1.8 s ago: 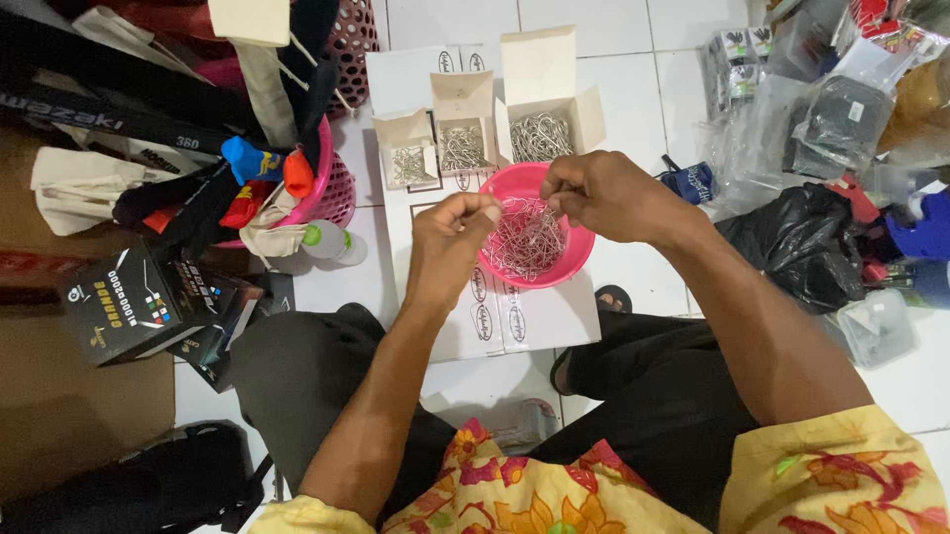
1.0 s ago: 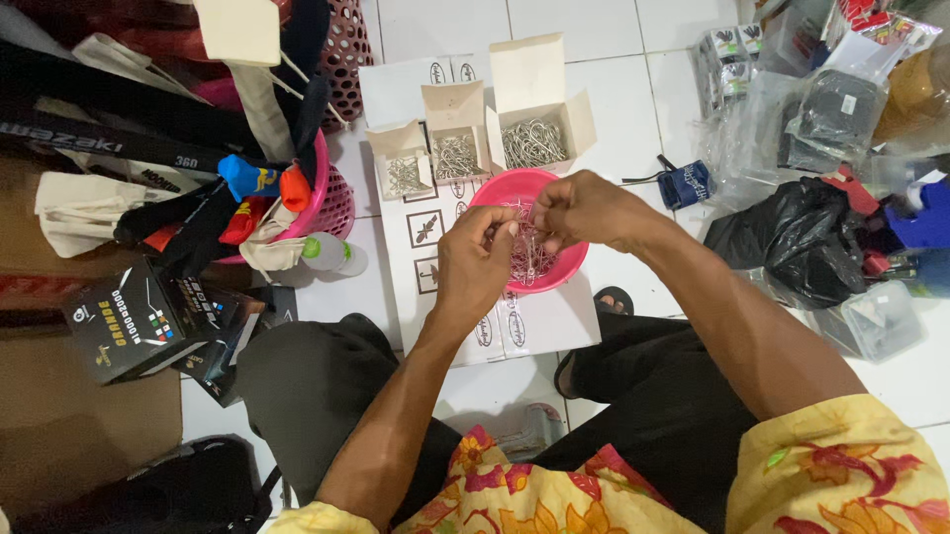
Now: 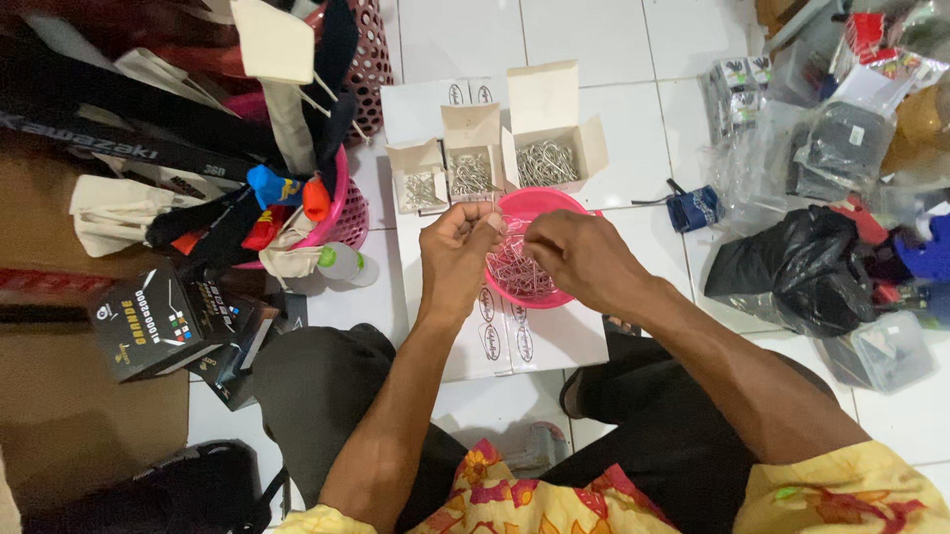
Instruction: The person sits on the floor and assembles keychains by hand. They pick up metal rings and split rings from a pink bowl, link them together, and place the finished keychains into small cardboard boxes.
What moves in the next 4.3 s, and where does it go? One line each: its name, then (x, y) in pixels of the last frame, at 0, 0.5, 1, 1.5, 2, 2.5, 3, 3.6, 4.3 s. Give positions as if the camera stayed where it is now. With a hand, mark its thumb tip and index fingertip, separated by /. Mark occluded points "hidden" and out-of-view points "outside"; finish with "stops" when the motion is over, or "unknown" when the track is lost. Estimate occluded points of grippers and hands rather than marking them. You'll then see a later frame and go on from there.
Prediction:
silver metal hook: (497, 206) (495, 197) (500, 206) (498, 199) (482, 203) (428, 194) (409, 192) (417, 188) (492, 220)
silver metal hook: (521, 237) (519, 225) (507, 214) (504, 208) (579, 160) hidden hidden hidden hidden
left hand: (495, 219)/(498, 213) (486, 208)/(490, 198) (504, 223)/(507, 212) (503, 222)/(505, 209) (472, 207)/(475, 200) (420, 203)/(421, 193) (408, 203)/(409, 192) (419, 207)/(420, 200) (493, 233)/(497, 225)
right hand: (530, 248)/(525, 241) (543, 229)/(541, 221) (523, 230)/(522, 228) (523, 229)/(523, 224) (590, 154)/(588, 154) (590, 156)/(591, 162) (564, 153)/(559, 150) (531, 247)/(530, 247) (558, 232)/(551, 236)

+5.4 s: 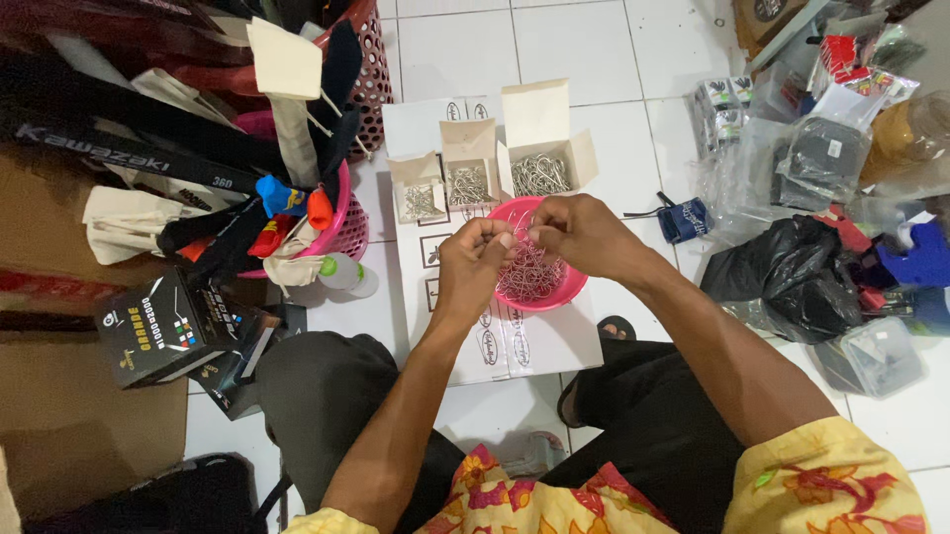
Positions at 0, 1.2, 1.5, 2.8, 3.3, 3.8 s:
silver metal hook: (512, 227) (488, 212) stops
silver metal hook: (525, 231) (496, 225) stops
left hand: (507, 237)/(511, 230) (488, 224)/(488, 216) (485, 224)/(484, 217) (487, 224)/(492, 214) stops
right hand: (533, 238)/(531, 238) (506, 245)/(509, 233) (497, 234)/(504, 229) (519, 239)/(512, 233) (511, 235)/(513, 233) (509, 232)/(516, 235)

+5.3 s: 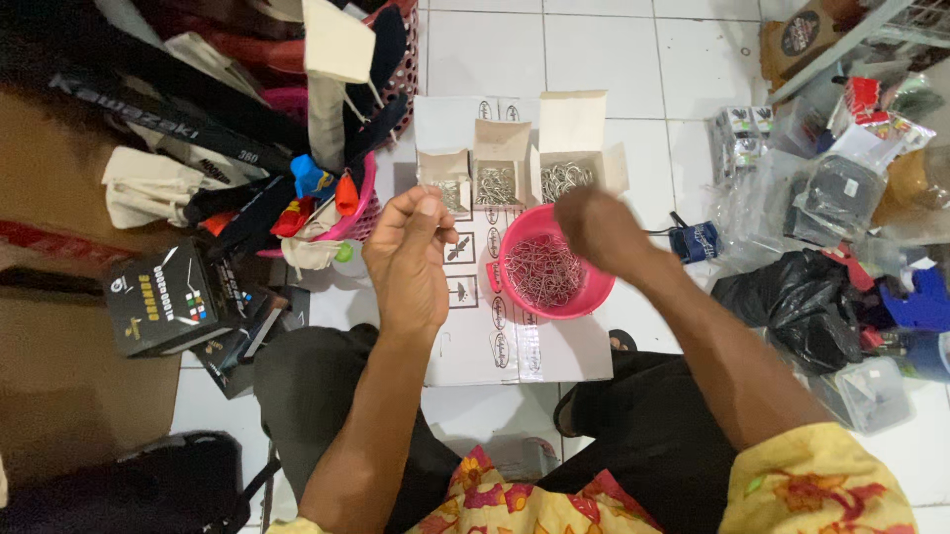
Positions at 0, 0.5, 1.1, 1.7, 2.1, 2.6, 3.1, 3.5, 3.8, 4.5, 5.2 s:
silver metal hook: (433, 190) (456, 185) (524, 228) (570, 252) (562, 251) (567, 252) (533, 211) (530, 205) (537, 207) (541, 202) (404, 195)
silver metal hook: hidden hidden (571, 244) (590, 241) (579, 247) (578, 245) (552, 234) (545, 215) (546, 222) (549, 218) hidden
left hand: (430, 202)/(433, 190) (460, 206)/(462, 197) (526, 240)/(529, 230) (567, 263)/(576, 259) (562, 262)/(568, 256) (565, 262)/(567, 255) (533, 226)/(533, 219) (533, 223)/(537, 215) (537, 227)/(542, 217) (539, 225)/(545, 216) (393, 202)/(398, 191)
right hand: (574, 232)/(569, 230) (546, 269)/(547, 271) (578, 247)/(574, 247) (591, 228)/(584, 235) (588, 236)/(579, 240) (587, 234)/(582, 237) (559, 238)/(551, 229) (551, 232)/(556, 234) (554, 237)/(561, 237) (560, 242)/(558, 240) (587, 179)/(594, 187)

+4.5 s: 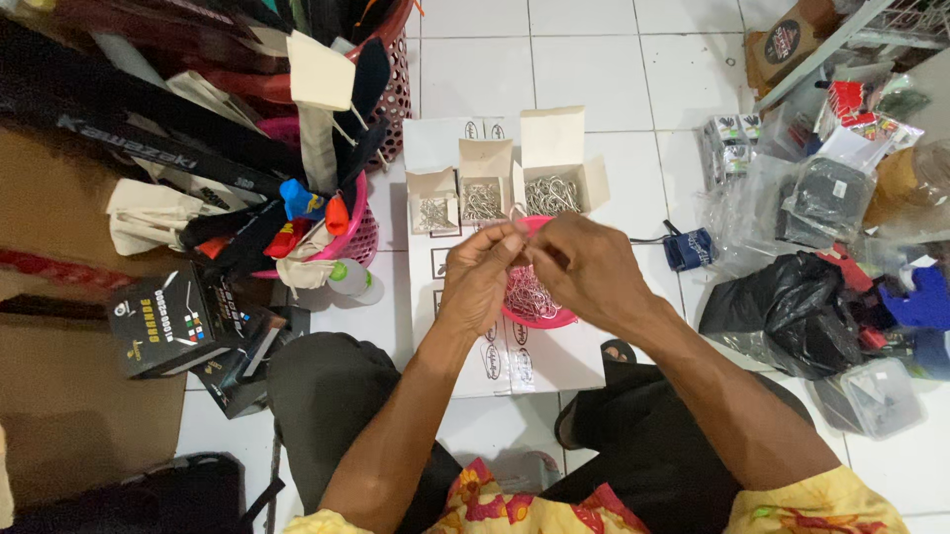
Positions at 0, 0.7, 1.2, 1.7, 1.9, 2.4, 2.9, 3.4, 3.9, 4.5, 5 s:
silver metal hook: (517, 215) (382, 214) (380, 200) (412, 205) (445, 209) (514, 244) (521, 240) (517, 236) (511, 220) (511, 221) (502, 219)
silver metal hook: hidden hidden hidden hidden (535, 265) (545, 259) (559, 250) (553, 245) (548, 223) (517, 232) (514, 234)
left hand: (516, 237)/(521, 228) (372, 221)/(378, 211) (390, 219)/(396, 207) (419, 222)/(425, 212) (450, 226)/(454, 218) (513, 257)/(518, 250) (520, 255)/(525, 246) (519, 254)/(522, 248) (510, 235)/(514, 225) (512, 240)/(521, 226) (503, 235)/(513, 224)
right hand: (535, 253)/(533, 251) (571, 191)/(579, 199) (539, 283)/(536, 280) (549, 270)/(549, 271) (553, 269)/(552, 271) (562, 260)/(557, 267) (569, 243)/(557, 245) (559, 239)/(561, 251) (565, 233)/(559, 231) (523, 249)/(524, 251) (530, 239)/(524, 238)

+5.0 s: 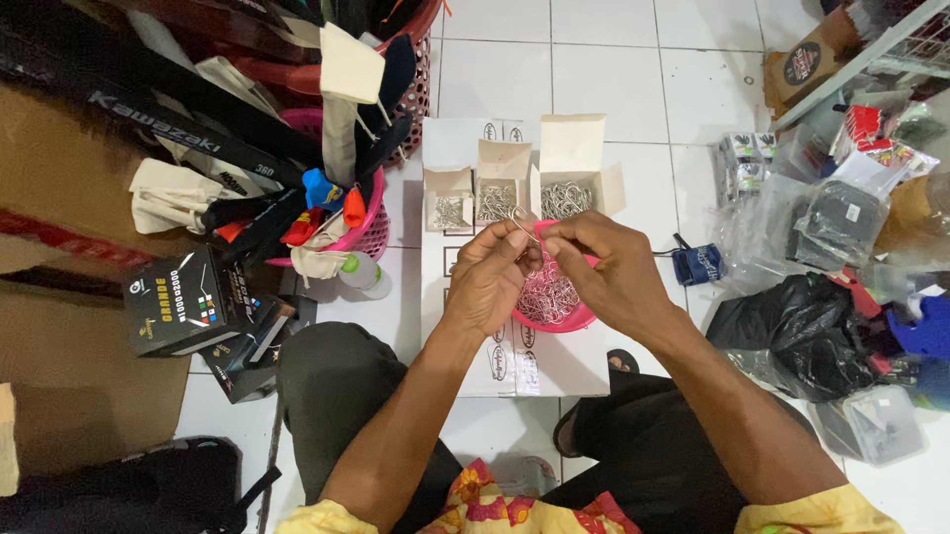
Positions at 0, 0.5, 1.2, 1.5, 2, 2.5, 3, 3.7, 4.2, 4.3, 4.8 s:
silver metal hook: (520, 220) (431, 199) (296, 189) (315, 194) (389, 196) (471, 220) (537, 255) (536, 250) (548, 249) (547, 247) (518, 226)
silver metal hook: (533, 234) (534, 211) hidden hidden hidden hidden hidden hidden hidden hidden hidden
silver metal hook: hidden hidden hidden hidden hidden (543, 266) (558, 267) (564, 258) (556, 253) (554, 250) (529, 237)
left hand: (519, 236)/(530, 226) (428, 205)/(429, 199) (311, 207)/(324, 194) (329, 213)/(340, 199) (395, 207)/(401, 196) (473, 230)/(476, 224) (533, 268)/(538, 260) (534, 263)/(538, 256) (545, 261)/(551, 256) (543, 260)/(550, 256) (520, 236)/(526, 231)
right hand: (549, 240)/(543, 239) (544, 216)/(544, 213) (518, 191)/(528, 190) (522, 223)/(525, 228) (531, 278)/(526, 274) (558, 272)/(550, 273) (576, 270)/(569, 278) (585, 252)/(570, 260) (568, 248)/(562, 252) (564, 251)/(558, 254) (538, 249)/(537, 246)

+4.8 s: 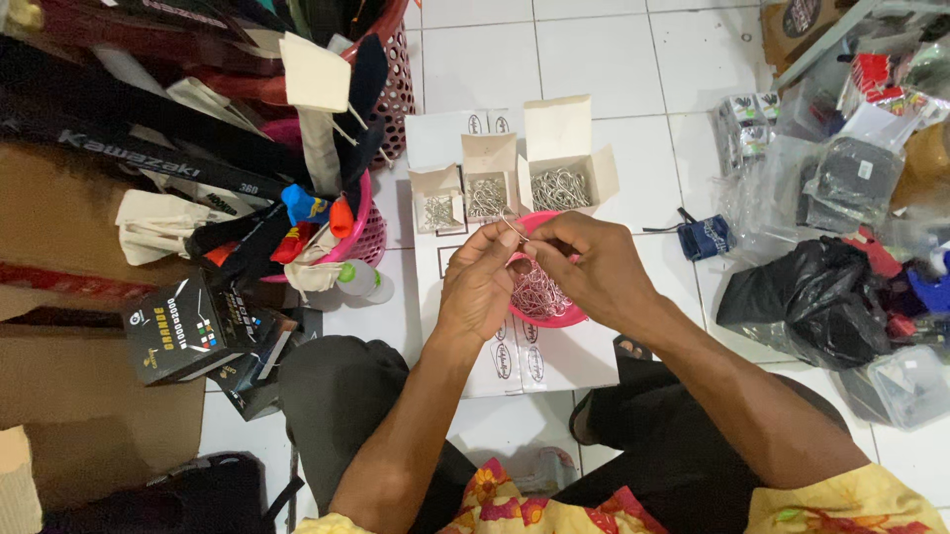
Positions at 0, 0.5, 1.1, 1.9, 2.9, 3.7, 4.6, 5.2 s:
silver metal hook: (509, 223) (512, 221) (448, 201) (287, 200) (370, 206) (521, 243) (522, 238) (512, 233)
silver metal hook: (520, 234) (520, 235) (535, 208) hidden hidden hidden hidden hidden
silver metal hook: hidden hidden hidden hidden hidden (545, 261) (529, 250) (519, 246)
left hand: (511, 233)/(518, 227) (514, 238)/(522, 229) (453, 216)/(459, 211) (302, 227)/(312, 210) (367, 218)/(374, 205) (520, 251)/(523, 241) stops
right hand: (531, 246)/(529, 243) (529, 251)/(532, 256) (539, 217)/(532, 216) (496, 190)/(510, 190) (530, 275)/(527, 269) (556, 256)/(553, 256) (537, 254)/(549, 249) (530, 256)/(531, 257)

